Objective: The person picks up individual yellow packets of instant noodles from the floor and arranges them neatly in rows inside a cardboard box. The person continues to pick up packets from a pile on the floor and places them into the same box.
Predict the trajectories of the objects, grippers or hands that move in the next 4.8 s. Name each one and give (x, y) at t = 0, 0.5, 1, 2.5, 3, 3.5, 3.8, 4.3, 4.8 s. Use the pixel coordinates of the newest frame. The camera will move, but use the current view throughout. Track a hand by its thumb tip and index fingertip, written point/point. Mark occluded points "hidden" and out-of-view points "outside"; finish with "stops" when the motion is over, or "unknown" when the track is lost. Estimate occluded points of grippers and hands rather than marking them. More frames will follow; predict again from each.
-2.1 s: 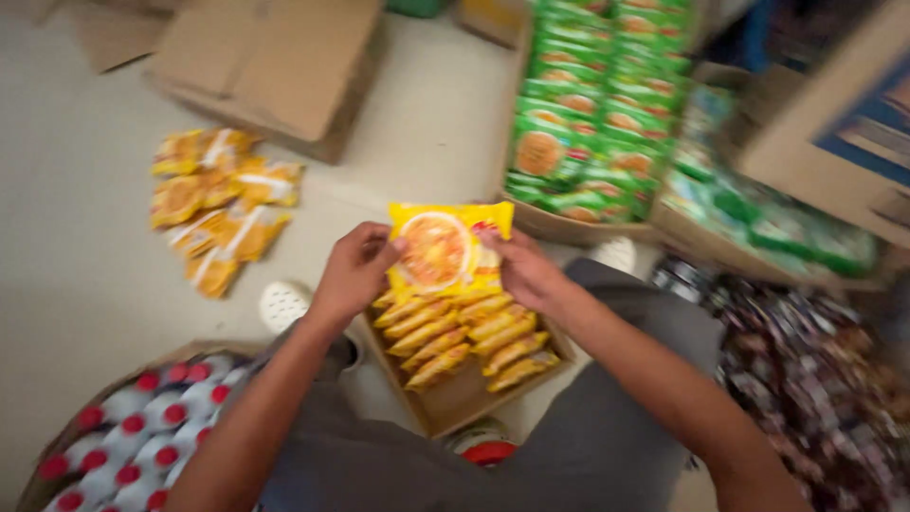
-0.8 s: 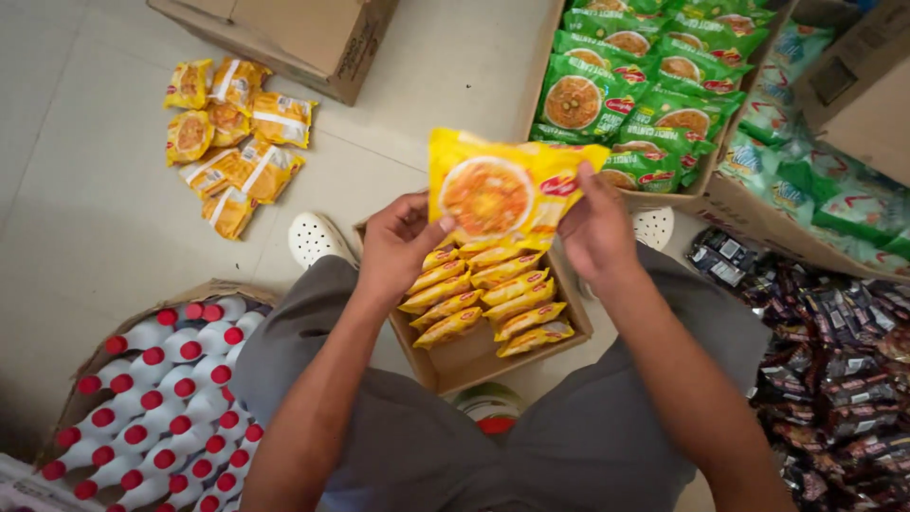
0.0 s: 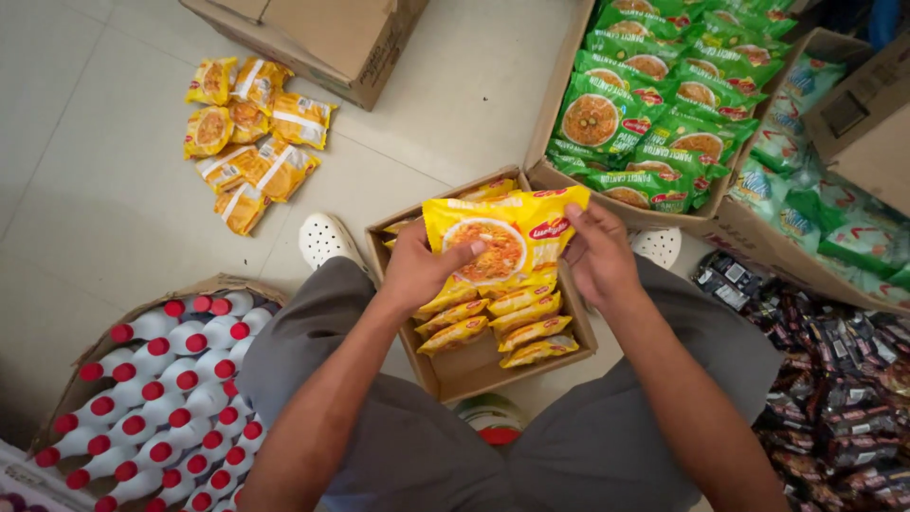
yellow noodle packet: (500, 242) (485, 232) (507, 242) (524, 239) (468, 194) (500, 225) (515, 246) (507, 248) (551, 225)
left hand: (481, 248)/(480, 235) (457, 235)/(459, 219) (473, 243)/(473, 229) (476, 237)/(473, 202) (444, 215)/(444, 195) (467, 234)/(469, 218) (489, 254)/(492, 233) (444, 206)/(455, 210) (466, 232)/(467, 205)
right hand: (573, 209)/(558, 199) (558, 220)/(556, 219) (574, 212)/(558, 208) (600, 195)/(579, 195) (553, 227)/(548, 230) (560, 216)/(546, 193) (541, 238)/(540, 206) (577, 203)/(537, 202) (647, 183)/(599, 177)

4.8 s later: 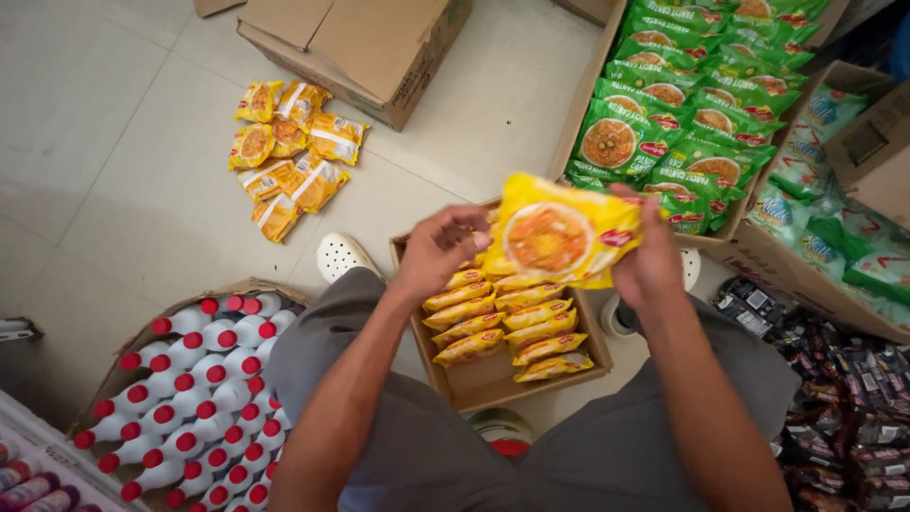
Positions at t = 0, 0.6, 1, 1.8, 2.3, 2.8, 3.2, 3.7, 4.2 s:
yellow noodle packet: (563, 233) (568, 226) (523, 221) (528, 221) (571, 207) (534, 263) (510, 292) (485, 338) (484, 335)
left hand: (481, 235)/(483, 211) (489, 240)/(487, 241) (506, 251)/(505, 233) (503, 245)/(508, 230) (493, 237)/(477, 260) (492, 276)/(487, 201) (496, 322)/(493, 286) (475, 350)/(473, 338) (469, 350)/(469, 338)
right hand: (655, 195)/(610, 189) (658, 192)/(613, 186) (601, 204)/(571, 192) (558, 238)/(550, 220) (601, 223)/(595, 206) (565, 288)/(562, 265) (538, 326)/(527, 263) (496, 306)/(500, 307) (496, 340)/(503, 344)

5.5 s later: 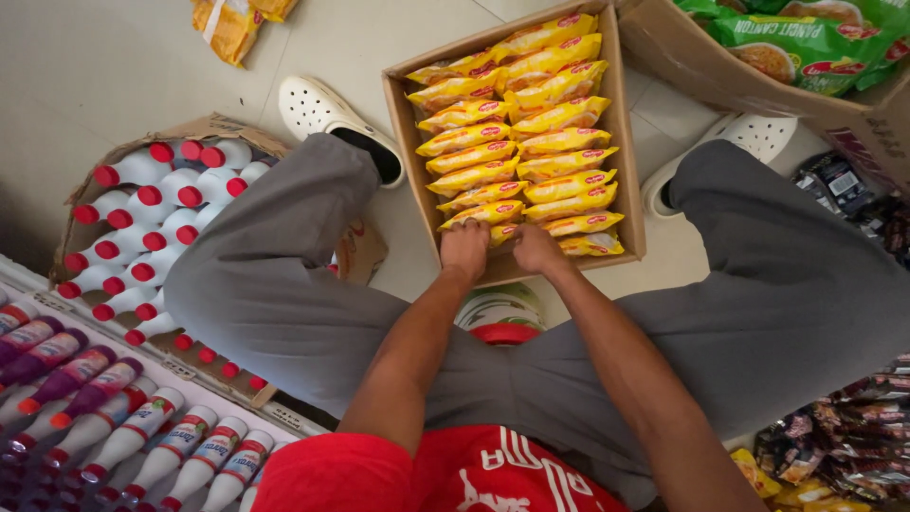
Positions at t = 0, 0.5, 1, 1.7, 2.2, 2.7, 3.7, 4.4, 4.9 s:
yellow noodle packet: (499, 233) (480, 232) (474, 270) stops
yellow noodle packet: (273, 6) (273, 6) (273, 6) (273, 6) (273, 6) (273, 6) (334, 47) (521, 39) (568, 88)
pile of yellow noodle packets: (227, 24) (227, 24) (227, 24) outside outside (277, 29) (332, 6) stops
left hand: (478, 245)/(478, 228) (482, 258)/(485, 242) (340, 82)/(310, 76) outside outside (327, 52)/(283, 26) (364, 60)/(340, 57) (492, 86)/(528, 34) (507, 69)/(506, 44)
right hand: (518, 242)/(515, 234) (505, 227)/(509, 218) (416, 144)/(423, 120) (301, 26)/outside (308, 19)/outside (374, 73)/(366, 29) (367, 56)/(369, 34) outside (620, 83)/(608, 26)

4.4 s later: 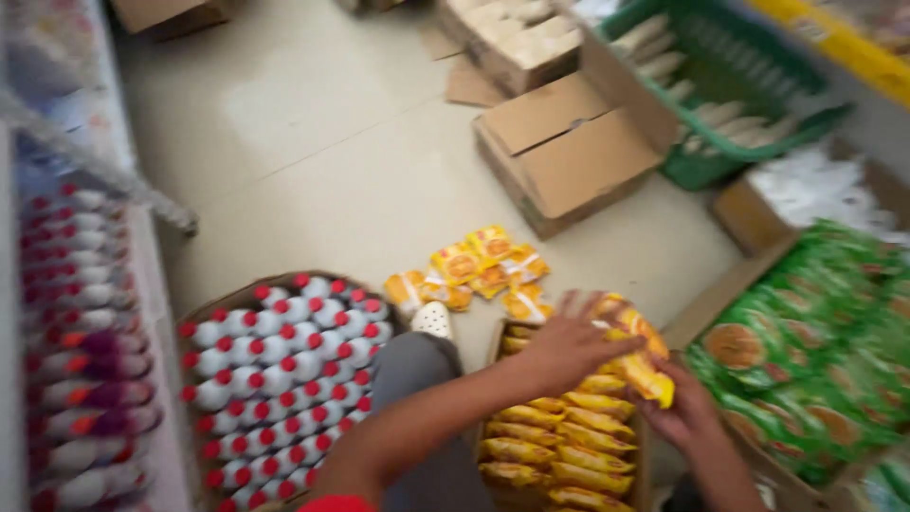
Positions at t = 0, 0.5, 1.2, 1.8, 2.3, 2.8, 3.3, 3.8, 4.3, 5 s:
yellow noodle packet: (637, 348) (662, 381) (674, 384) (647, 395) (644, 389) (675, 386) (681, 387) (670, 387) (651, 379) (640, 374)
left hand: (611, 361)/(643, 348) (607, 361)/(607, 349) (603, 353)/(605, 346) (601, 336)/(599, 339) (594, 328)/(592, 334) (612, 356)/(603, 354) (615, 360)/(601, 362) (608, 352)/(602, 362) (598, 332)/(595, 346) (624, 386)/(625, 362)
right hand: (661, 357)/(642, 353) (670, 402)/(665, 372) (688, 406)/(687, 384) (701, 397)/(672, 385) (698, 398)/(681, 384) (688, 397)/(676, 381) (701, 399)/(690, 383) (699, 401)/(684, 384) (683, 401)/(666, 382) (684, 394)/(682, 373)

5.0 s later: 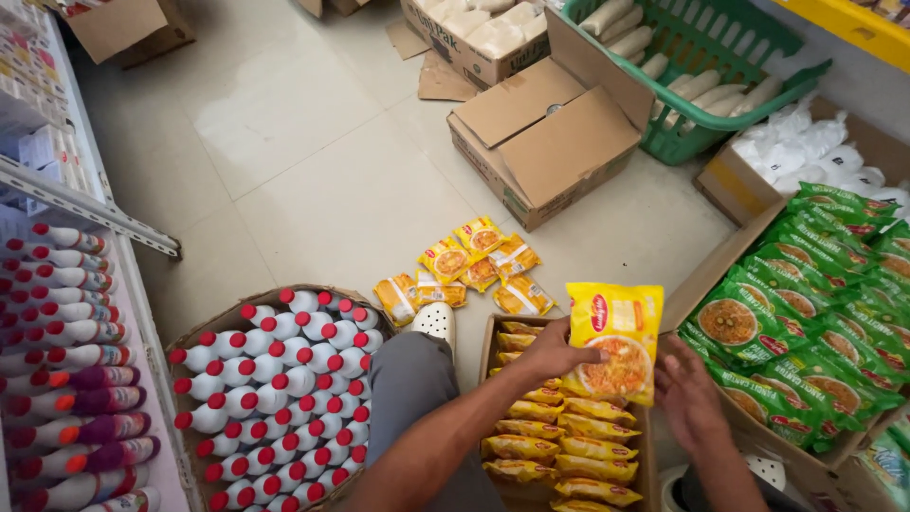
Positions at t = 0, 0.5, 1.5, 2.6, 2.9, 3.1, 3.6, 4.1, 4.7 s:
yellow noodle packet: (613, 343) (652, 346) (653, 341) (636, 337) (637, 341) (635, 342) (638, 343) (631, 348) (632, 350)
left hand: (605, 357)/(607, 334) (600, 346)/(594, 339) (607, 338)/(597, 321) (582, 307)/(586, 308) (578, 308)/(585, 315) (580, 315)/(584, 317) (581, 310)/(586, 309) (585, 319)/(587, 314) (586, 318)/(580, 317)
right hand: (667, 359)/(665, 338) (660, 361)/(656, 341) (656, 360)/(657, 338) (704, 351)/(695, 341) (703, 352)/(695, 343) (698, 353)/(691, 344) (703, 352)/(691, 338) (689, 352)/(682, 346) (691, 348)/(679, 338)

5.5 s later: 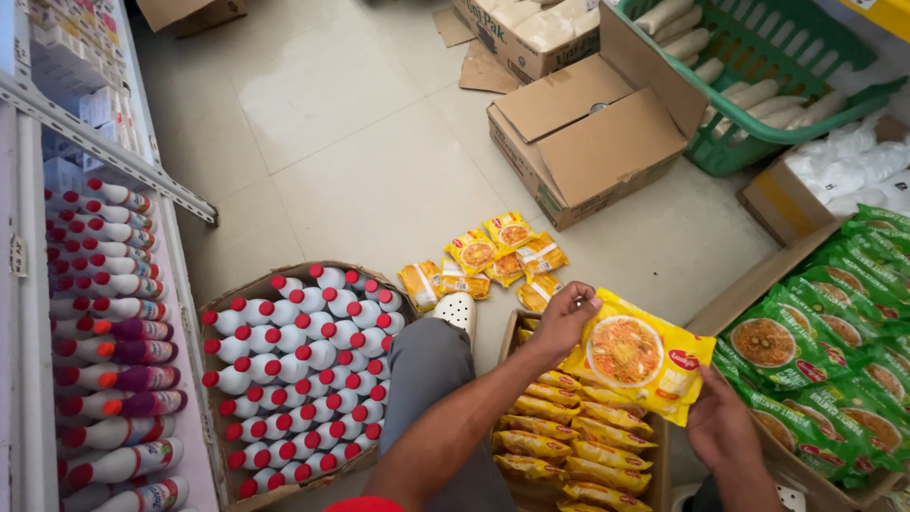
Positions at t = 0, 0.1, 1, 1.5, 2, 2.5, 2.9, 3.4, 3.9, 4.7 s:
yellow noodle packet: (638, 356) (636, 357) (678, 349) (679, 351) (676, 351) (667, 349) (661, 349) (642, 379) (618, 405) (567, 466)
left hand: (600, 301)/(596, 302) (597, 303)/(594, 303) (615, 334)/(616, 333) (612, 340)/(612, 342) (598, 335)/(603, 329) (605, 332)/(603, 330) (601, 329)/(597, 328) (618, 355)/(619, 332) (595, 407)/(598, 375) (548, 463)/(552, 450)
right hand: (702, 369)/(691, 353) (702, 366)/(692, 353) (704, 371)/(702, 352) (698, 372)/(702, 349) (697, 371)/(702, 350) (692, 377)/(696, 348) (686, 377)/(689, 348) (672, 397)/(673, 365) (632, 423)/(630, 398) (586, 480)/(585, 465)

